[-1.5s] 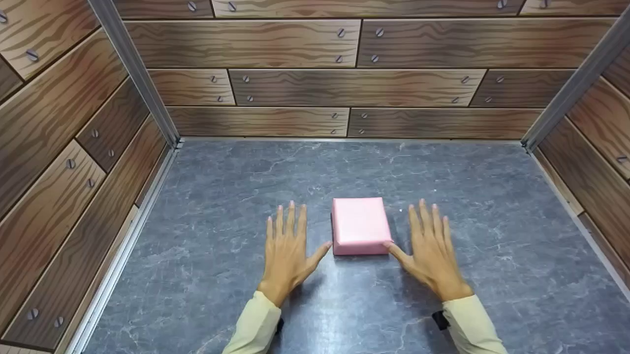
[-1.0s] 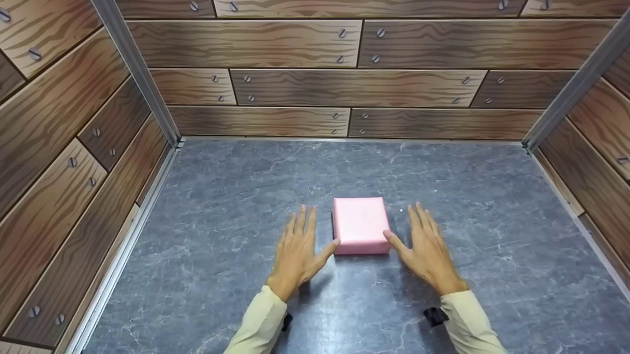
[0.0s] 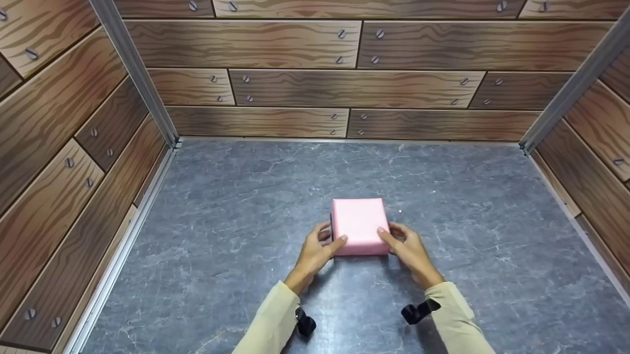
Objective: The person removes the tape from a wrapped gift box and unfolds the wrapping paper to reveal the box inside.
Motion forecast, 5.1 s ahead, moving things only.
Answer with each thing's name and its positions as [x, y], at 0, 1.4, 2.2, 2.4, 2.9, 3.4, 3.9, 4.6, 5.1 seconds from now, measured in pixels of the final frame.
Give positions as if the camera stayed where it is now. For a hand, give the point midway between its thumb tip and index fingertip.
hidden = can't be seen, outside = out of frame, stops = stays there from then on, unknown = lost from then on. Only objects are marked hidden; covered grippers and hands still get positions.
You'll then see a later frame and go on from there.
left hand: [347, 233] [346, 227] [339, 219] [338, 218] [338, 218] [340, 218] [342, 220] [344, 235] [344, 242]
right hand: [392, 230] [391, 230] [397, 225] [399, 223] [399, 223] [399, 218] [396, 218] [387, 234] [387, 238]

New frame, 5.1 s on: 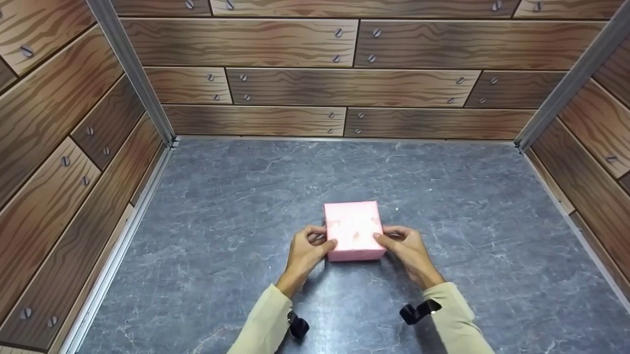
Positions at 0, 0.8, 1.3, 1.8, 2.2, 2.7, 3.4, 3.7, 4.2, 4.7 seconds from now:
left hand: [342, 240] [342, 238] [345, 232] [370, 234] stops
right hand: [384, 236] [386, 238] [388, 238] [384, 229] [382, 226] [382, 226] [387, 225] [389, 224] stops

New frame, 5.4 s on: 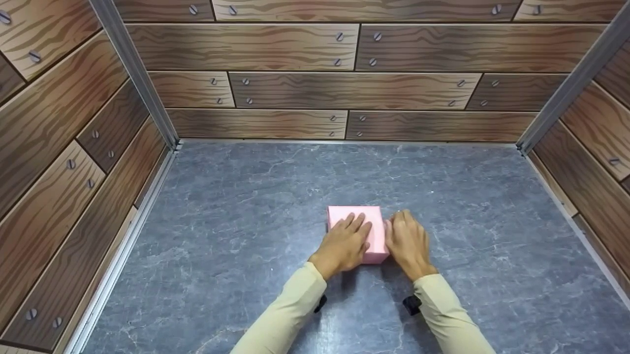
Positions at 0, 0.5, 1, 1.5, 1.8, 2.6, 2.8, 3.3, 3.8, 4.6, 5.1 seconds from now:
right hand: [397, 226] [399, 226] [400, 226] [405, 226] [407, 227] [388, 237] [379, 252] [383, 254] [387, 244] [381, 239] [382, 237]

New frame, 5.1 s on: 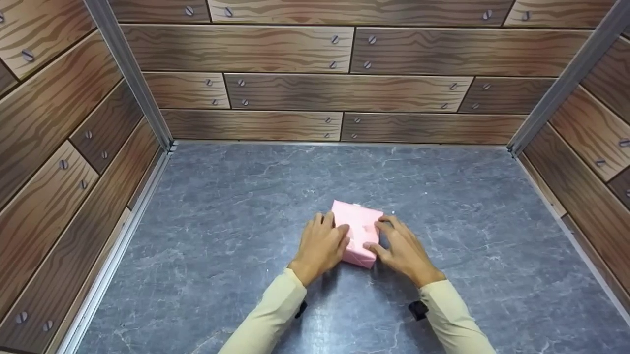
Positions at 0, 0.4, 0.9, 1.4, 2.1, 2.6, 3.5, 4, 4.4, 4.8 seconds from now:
right hand: [377, 238] [379, 239] [378, 238] [375, 233] [382, 229] [388, 227] [393, 229] [398, 229] stops

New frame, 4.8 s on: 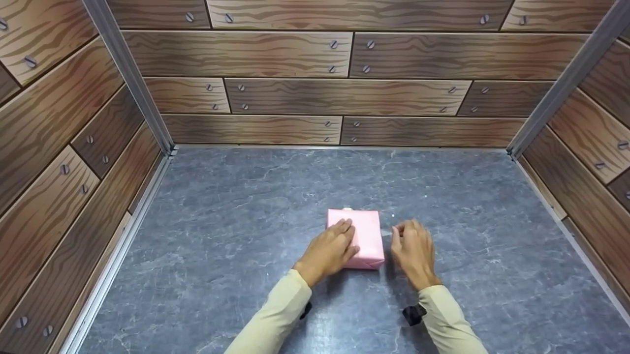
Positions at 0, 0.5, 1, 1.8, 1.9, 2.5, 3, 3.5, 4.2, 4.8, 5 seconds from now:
right hand: [402, 234] [403, 235] [404, 238] [398, 237] [394, 238] [380, 250] [379, 249] [378, 246] [380, 238] stops

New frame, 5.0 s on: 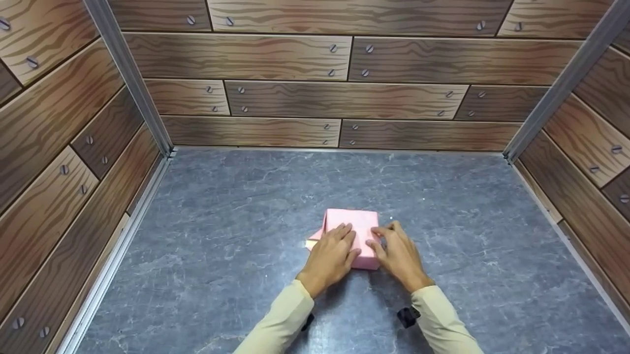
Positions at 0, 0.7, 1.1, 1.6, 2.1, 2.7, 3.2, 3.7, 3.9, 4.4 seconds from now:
right hand: [377, 238] [377, 237] [380, 237] [387, 235] [393, 235] [398, 235] [407, 234] [409, 235] [409, 237] [409, 231]

